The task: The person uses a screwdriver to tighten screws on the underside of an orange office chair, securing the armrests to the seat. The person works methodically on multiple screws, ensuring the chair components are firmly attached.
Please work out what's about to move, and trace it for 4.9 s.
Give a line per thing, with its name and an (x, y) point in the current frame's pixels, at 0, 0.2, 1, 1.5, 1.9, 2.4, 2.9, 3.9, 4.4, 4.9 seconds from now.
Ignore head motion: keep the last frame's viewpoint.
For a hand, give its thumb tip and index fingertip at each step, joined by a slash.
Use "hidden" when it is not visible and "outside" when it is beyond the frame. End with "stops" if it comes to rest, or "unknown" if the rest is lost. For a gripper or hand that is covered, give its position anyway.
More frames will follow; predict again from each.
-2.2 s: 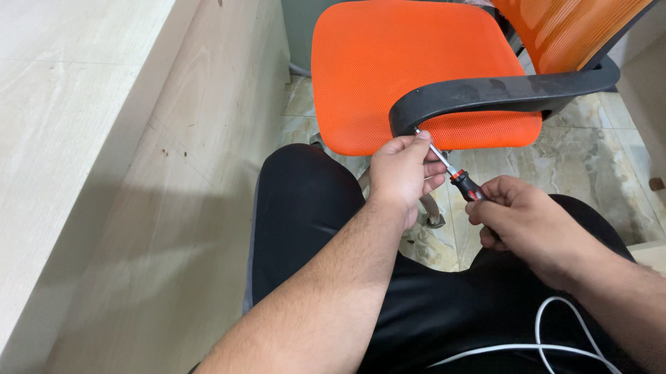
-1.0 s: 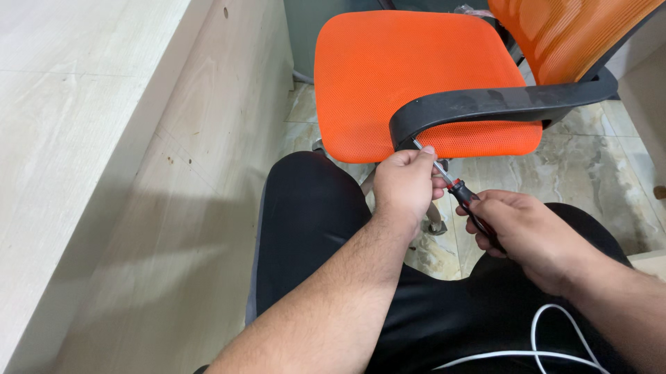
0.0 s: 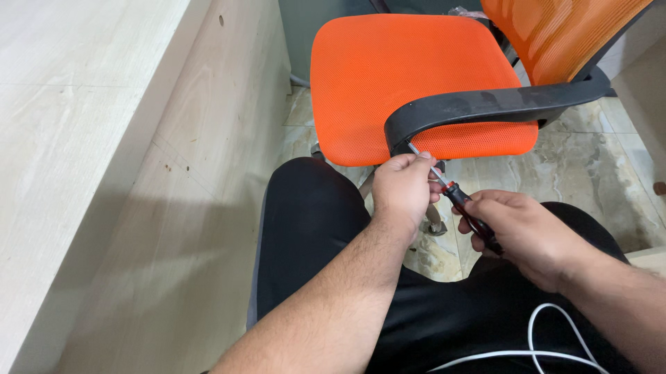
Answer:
right hand: (469, 200)/(460, 218) (461, 212)/(464, 217) (461, 196)/(452, 207) (463, 197)/(457, 209) (468, 193)/(458, 216) (469, 197)/(459, 211) (463, 200)/(456, 213) (454, 216)/(462, 219) (449, 222)/(456, 214) (455, 224)/(462, 217)

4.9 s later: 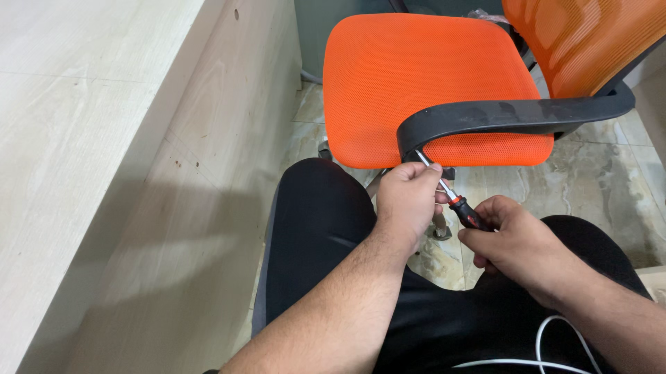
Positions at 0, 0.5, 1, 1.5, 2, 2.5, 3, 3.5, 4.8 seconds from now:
right hand: (463, 237)/(470, 230) (463, 229)/(468, 231) (465, 226)/(466, 228) (470, 228)/(469, 232) (470, 224)/(466, 231) (472, 222)/(461, 230) (473, 219)/(465, 221) (465, 230)/(468, 223) (464, 223)/(465, 220)

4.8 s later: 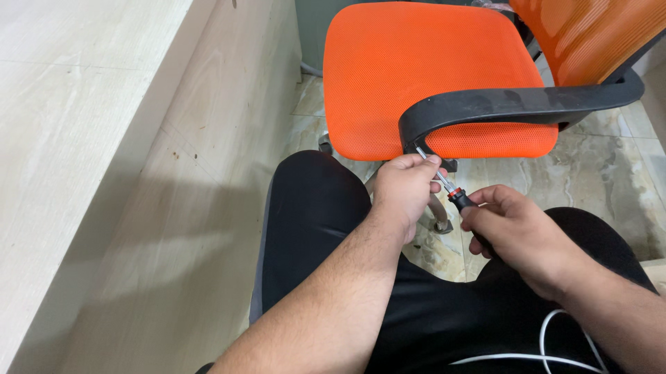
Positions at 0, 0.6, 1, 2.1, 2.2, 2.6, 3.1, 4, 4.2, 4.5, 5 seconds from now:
screwdriver with black and red handle: (456, 195) (456, 195) (454, 191) (469, 192) (472, 193) stops
right hand: (464, 212)/(465, 209) (462, 221)/(469, 209) (460, 220)/(470, 209) (471, 220)/(478, 212) (474, 220)/(482, 211) (470, 219)/(477, 219) (472, 235)/(483, 224) (473, 235)/(484, 227) (472, 219)/(475, 225) (471, 232)/(484, 224) (469, 224)/(478, 223)

